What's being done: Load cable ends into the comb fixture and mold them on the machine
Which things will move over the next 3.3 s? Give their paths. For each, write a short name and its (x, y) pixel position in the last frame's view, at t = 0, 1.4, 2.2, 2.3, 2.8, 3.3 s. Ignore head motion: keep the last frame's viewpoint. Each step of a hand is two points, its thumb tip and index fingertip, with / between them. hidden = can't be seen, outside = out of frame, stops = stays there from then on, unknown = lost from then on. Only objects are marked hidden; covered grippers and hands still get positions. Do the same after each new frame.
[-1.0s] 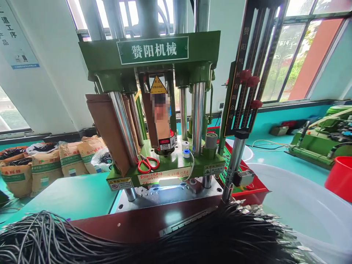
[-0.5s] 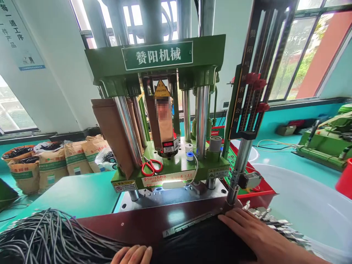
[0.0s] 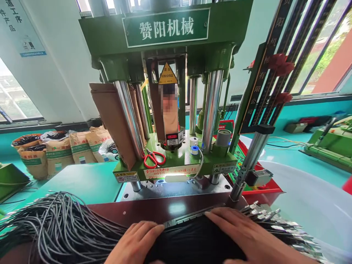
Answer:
left hand: (167, 260)/(169, 230) (174, 244)/(174, 234) (174, 246)/(173, 233) (175, 246)/(173, 234) (175, 242)/(173, 234) (178, 255)/(173, 238)
right hand: (232, 263)/(209, 215) (200, 246)/(197, 238) (195, 236)/(194, 233) (191, 231)/(196, 237) (191, 235)/(191, 231) (193, 242)/(194, 236)

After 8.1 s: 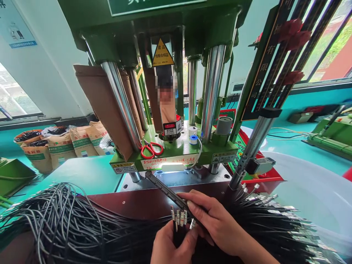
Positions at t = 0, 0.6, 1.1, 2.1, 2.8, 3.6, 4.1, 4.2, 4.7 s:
bunch of black cables with metal plugs: (181, 227) (161, 217) (182, 224) (172, 222) (183, 222) (180, 224) (184, 226) stops
left hand: (198, 226)/(194, 237) (178, 213)/(176, 217) (192, 221)/(190, 237) (177, 207)/(176, 218) (188, 214)/(183, 226) (174, 209)/(171, 207) (180, 206)/(175, 226) stops
right hand: (187, 202)/(175, 198) (195, 198)/(184, 190) (193, 201)/(182, 194) (195, 200)/(184, 193) (195, 205)/(183, 197) (196, 204)/(185, 196) (195, 206)/(184, 199) stops

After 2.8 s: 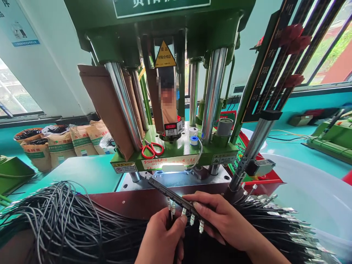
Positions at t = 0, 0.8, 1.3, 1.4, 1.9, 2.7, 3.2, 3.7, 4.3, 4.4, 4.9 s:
left hand: (187, 214)/(183, 226) (174, 208)/(171, 207) (180, 206)/(175, 226) (181, 207)/(175, 229) (179, 206)/(175, 226) (176, 205)/(173, 218) (172, 207)/(165, 210) (173, 210)/(169, 213) (155, 195)/(156, 199) (151, 194)/(155, 202) (167, 202)/(158, 226)

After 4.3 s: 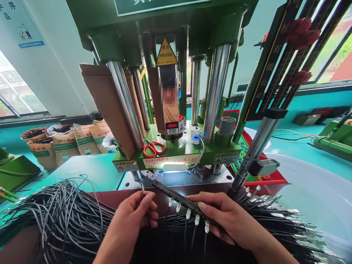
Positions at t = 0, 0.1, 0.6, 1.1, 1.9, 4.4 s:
metal comb fixture bar: (185, 202) (184, 202) (185, 203) (184, 204) (175, 183) hidden
bunch of black cables with metal plugs: (184, 223) (183, 223) (184, 223) (183, 224) (178, 198) hidden
left hand: (157, 194)/(157, 198) (153, 193)/(156, 201) (168, 201)/(159, 225) (168, 199)/(162, 224) (154, 189)/(153, 187) (151, 171)/(149, 180)
right hand: (198, 203)/(188, 197) (198, 204)/(188, 199) (198, 204)/(189, 197) (195, 207)/(183, 205) (196, 185)/(189, 182) (151, 178)/(152, 178)

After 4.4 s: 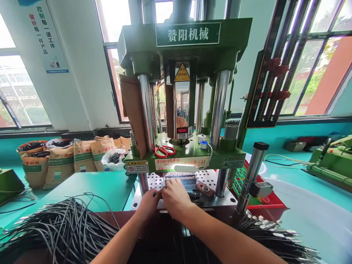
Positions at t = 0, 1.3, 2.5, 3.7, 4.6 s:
left hand: (162, 189)/(159, 199) (163, 190)/(161, 197) (163, 196)/(161, 203) (161, 200)/(160, 198) (163, 202)/(161, 198)
right hand: (164, 196)/(164, 196) outside (192, 195)/(193, 195) (183, 196)/(190, 197) (181, 188)/(183, 191)

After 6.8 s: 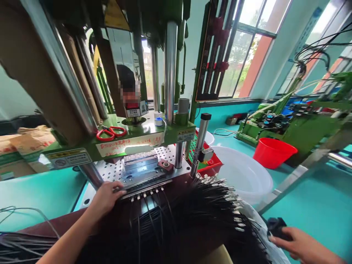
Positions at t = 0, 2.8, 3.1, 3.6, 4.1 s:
metal comb fixture bar: (144, 191) (140, 172) (145, 170) stops
bunch of black cables with metal plugs: (147, 206) (143, 186) (146, 184) (147, 183) (148, 181)
left hand: (125, 189)/(123, 188) (134, 169)/(138, 165) stops
right hand: (271, 235)/(282, 240) (141, 163)/(144, 164) (148, 161)/(147, 161) (150, 160)/(148, 159) (151, 163)/(151, 163)

